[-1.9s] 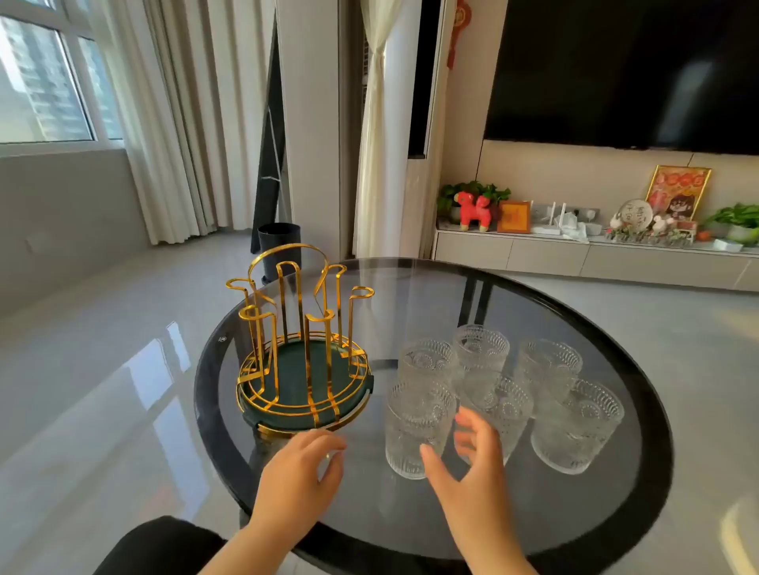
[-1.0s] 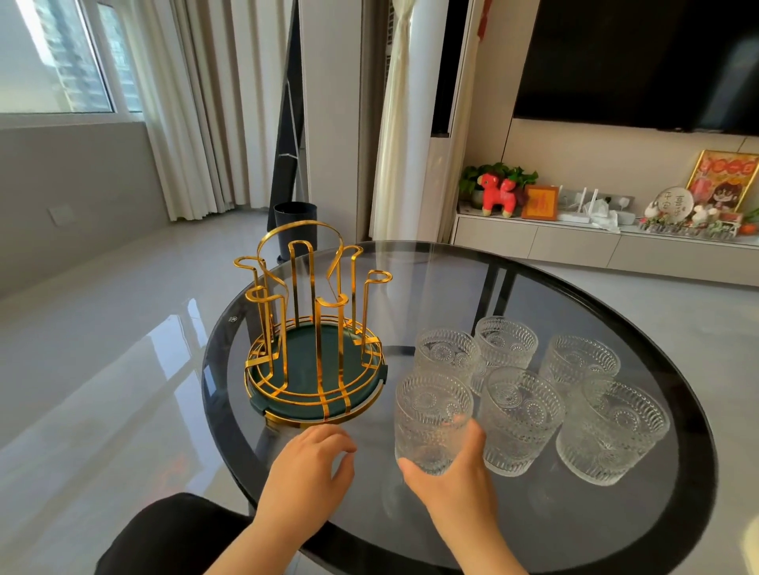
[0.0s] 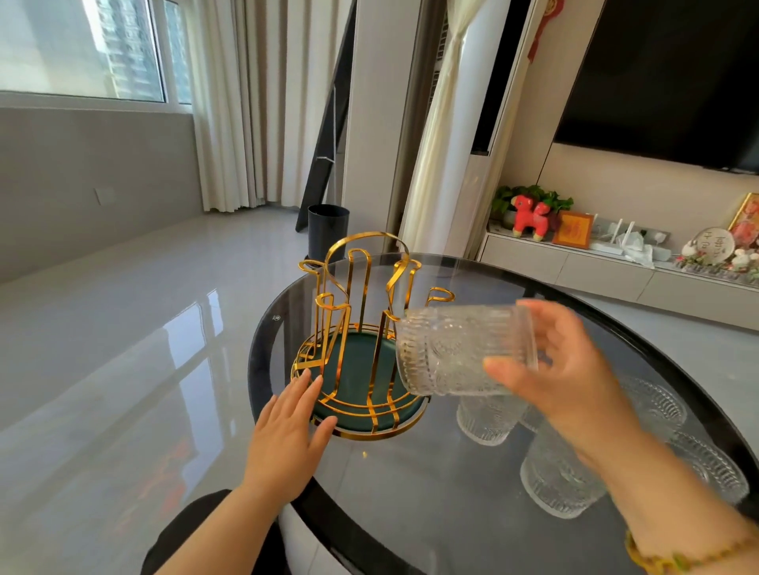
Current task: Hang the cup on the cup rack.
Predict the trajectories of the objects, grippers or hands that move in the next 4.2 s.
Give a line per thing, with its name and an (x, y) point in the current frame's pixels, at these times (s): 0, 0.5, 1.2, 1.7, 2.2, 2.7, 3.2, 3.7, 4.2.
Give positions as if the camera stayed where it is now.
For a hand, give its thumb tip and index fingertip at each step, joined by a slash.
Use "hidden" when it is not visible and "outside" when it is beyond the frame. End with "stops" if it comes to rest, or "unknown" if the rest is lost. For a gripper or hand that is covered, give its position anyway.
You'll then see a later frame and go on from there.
clear embossed glass cup: (465, 350) (411, 312) (396, 349) stops
clear embossed glass cup: (562, 471) (562, 471) (562, 471) (562, 471) (562, 471) (568, 451) (584, 455) (537, 327) (475, 279)
left hand: (334, 405)/(314, 359) (336, 405)/(315, 359) (336, 406)/(314, 359) (352, 462)/(354, 426) (425, 488)/(428, 450) (425, 487)/(426, 450) (375, 460)/(378, 423) (337, 388)/(308, 350) (340, 390)/(312, 353)
right hand: (482, 369)/(508, 310) (398, 301)/(413, 237) (373, 328)/(383, 279) (450, 411)/(460, 364) (542, 506)/(589, 486) (518, 467)/(593, 443) (548, 479)/(584, 436) (527, 346)/(554, 311) (462, 276)/(485, 221)

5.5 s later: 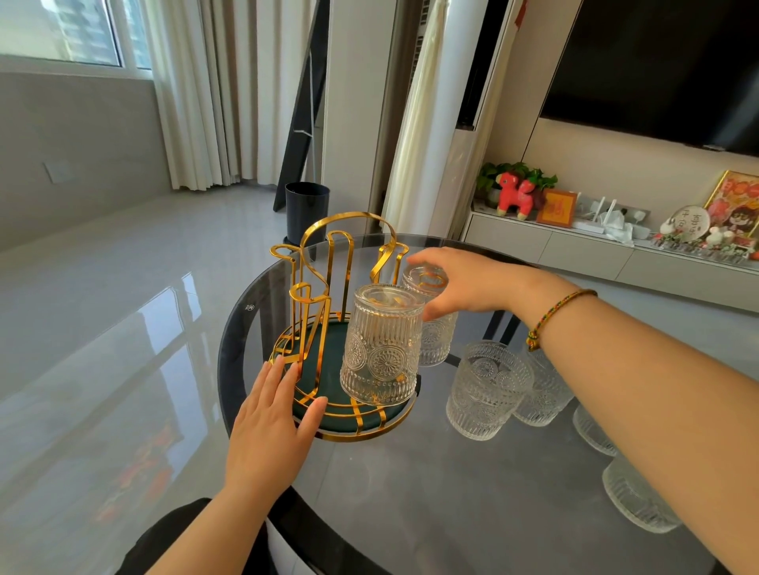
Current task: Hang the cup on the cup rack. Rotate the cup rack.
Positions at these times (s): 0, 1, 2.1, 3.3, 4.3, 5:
clear embossed glass cup: (487, 390) (487, 390) (531, 375) (301, 269) (304, 329) (306, 329)
left hand: (323, 394)/(290, 349) (382, 509)/(389, 491) (387, 481)/(392, 453) (288, 403)/(277, 358) (289, 401)/(281, 360) (284, 236)/(290, 203)
right hand: (413, 315)/(400, 256) (466, 435)/(511, 392) (523, 411)/(563, 361) (278, 258)/(298, 180) (273, 319)/(289, 246) (380, 232)/(378, 215)

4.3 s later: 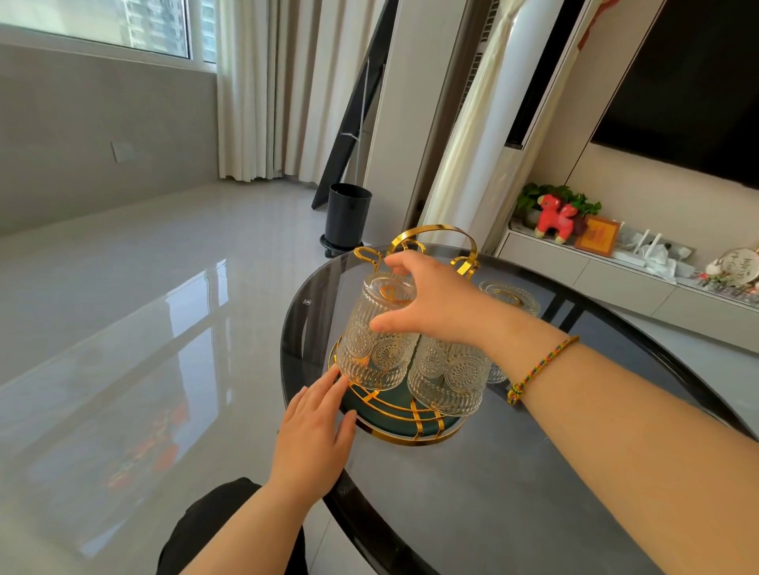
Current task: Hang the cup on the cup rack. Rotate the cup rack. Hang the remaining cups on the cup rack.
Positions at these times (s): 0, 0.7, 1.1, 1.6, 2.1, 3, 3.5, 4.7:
gold cup rack with green base: (401, 353) (408, 350) (419, 351) (427, 359) (430, 374) (438, 376) stops
clear embossed glass cup: (381, 332) (440, 279) stops
clear embossed glass cup: (604, 421) (604, 421) (604, 421) (604, 421) (604, 421) (604, 421) (602, 407) (603, 327)
left hand: (354, 399)/(348, 357) (384, 242)/(390, 212) (422, 227)/(427, 218) (448, 228)/(444, 227) (501, 267)/(471, 263) (490, 250)/(487, 224) (496, 249)/(489, 231) (495, 254)/(496, 233)
right hand: (363, 320)/(377, 251) (464, 248)/(459, 230) (480, 241)/(466, 241) (507, 285)/(478, 261) (530, 324)/(513, 296) (586, 455)/(598, 435) (559, 422)/(622, 415) (603, 326)/(636, 286)

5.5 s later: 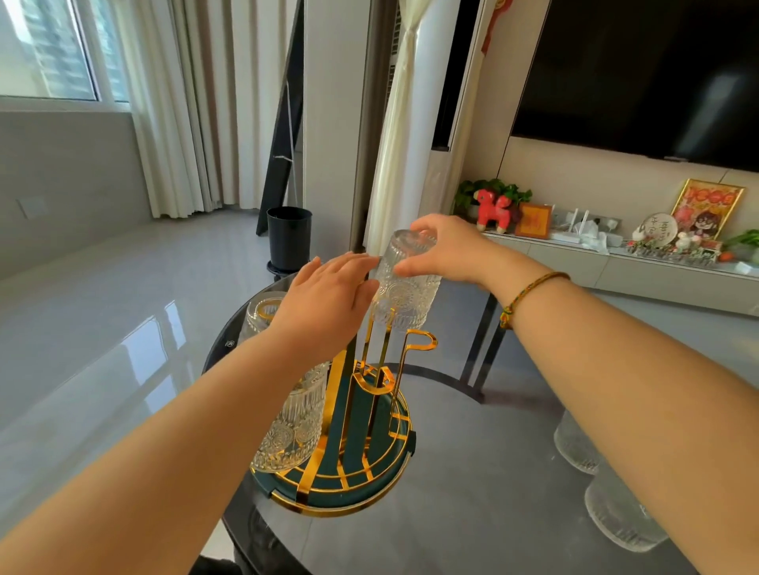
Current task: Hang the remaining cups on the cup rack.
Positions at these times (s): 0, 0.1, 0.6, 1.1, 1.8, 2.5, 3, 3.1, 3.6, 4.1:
clear embossed glass cup: (407, 280) (400, 295) (385, 327) (389, 327) (392, 319) stops
clear embossed glass cup: (624, 510) (624, 510) (624, 510) (624, 510) (624, 510) (642, 485) (619, 483) (604, 466) (513, 398) (461, 313)
left hand: (376, 272)/(380, 247) (375, 273)/(381, 249) (375, 272)/(380, 250) (376, 273)/(379, 250) (486, 404)/(476, 354) (457, 533)/(453, 478) (433, 534)/(435, 521) (415, 528)/(410, 516) (385, 535)/(373, 494) (368, 557)/(369, 494)
right hand: (388, 268)/(406, 221) (381, 285)/(403, 228) (369, 318)/(389, 259) (377, 313)/(397, 262) (641, 526)/(700, 497) (596, 507)/(671, 489) (596, 526)/(639, 473) (596, 514)/(636, 460) (521, 399)/(548, 333) (456, 299)/(481, 233)

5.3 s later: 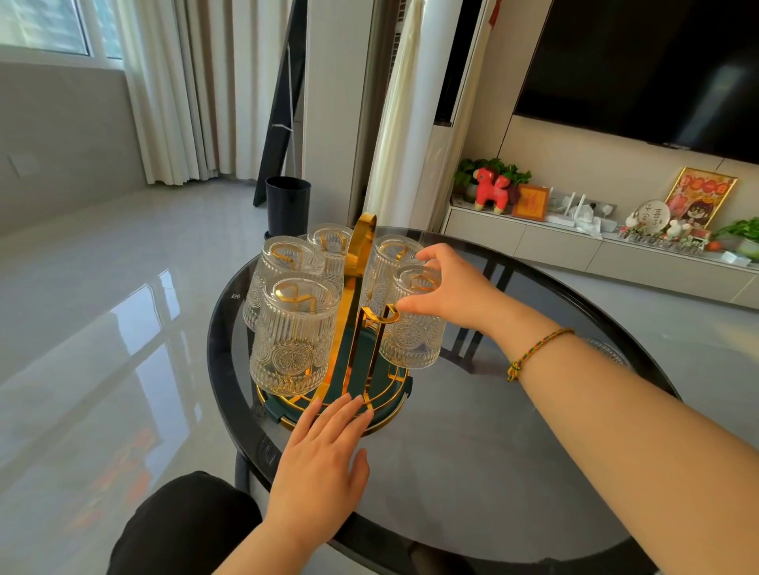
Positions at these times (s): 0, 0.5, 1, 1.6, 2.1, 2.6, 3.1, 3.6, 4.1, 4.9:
clear embossed glass cup: (605, 358) (605, 358) (605, 358) (591, 378) (592, 378) (515, 350) (395, 287) (396, 284) (371, 326) (376, 327)
left hand: (371, 478)/(375, 425) (375, 489)/(381, 434) (468, 468)/(467, 421) (468, 465)/(466, 421) (459, 467)/(462, 426) (344, 474)/(344, 419) (345, 445)/(324, 386) (345, 450)/(332, 393) (351, 432)/(329, 370) (354, 424)/(334, 366)
right hand: (392, 300)/(412, 250) (449, 320)/(468, 283) (576, 412)/(613, 410) (544, 385)/(592, 379) (553, 402)/(578, 354) (509, 355)/(519, 289) (388, 273)/(392, 197) (392, 268)/(393, 195) (354, 322)/(353, 253) (366, 310)/(372, 252)

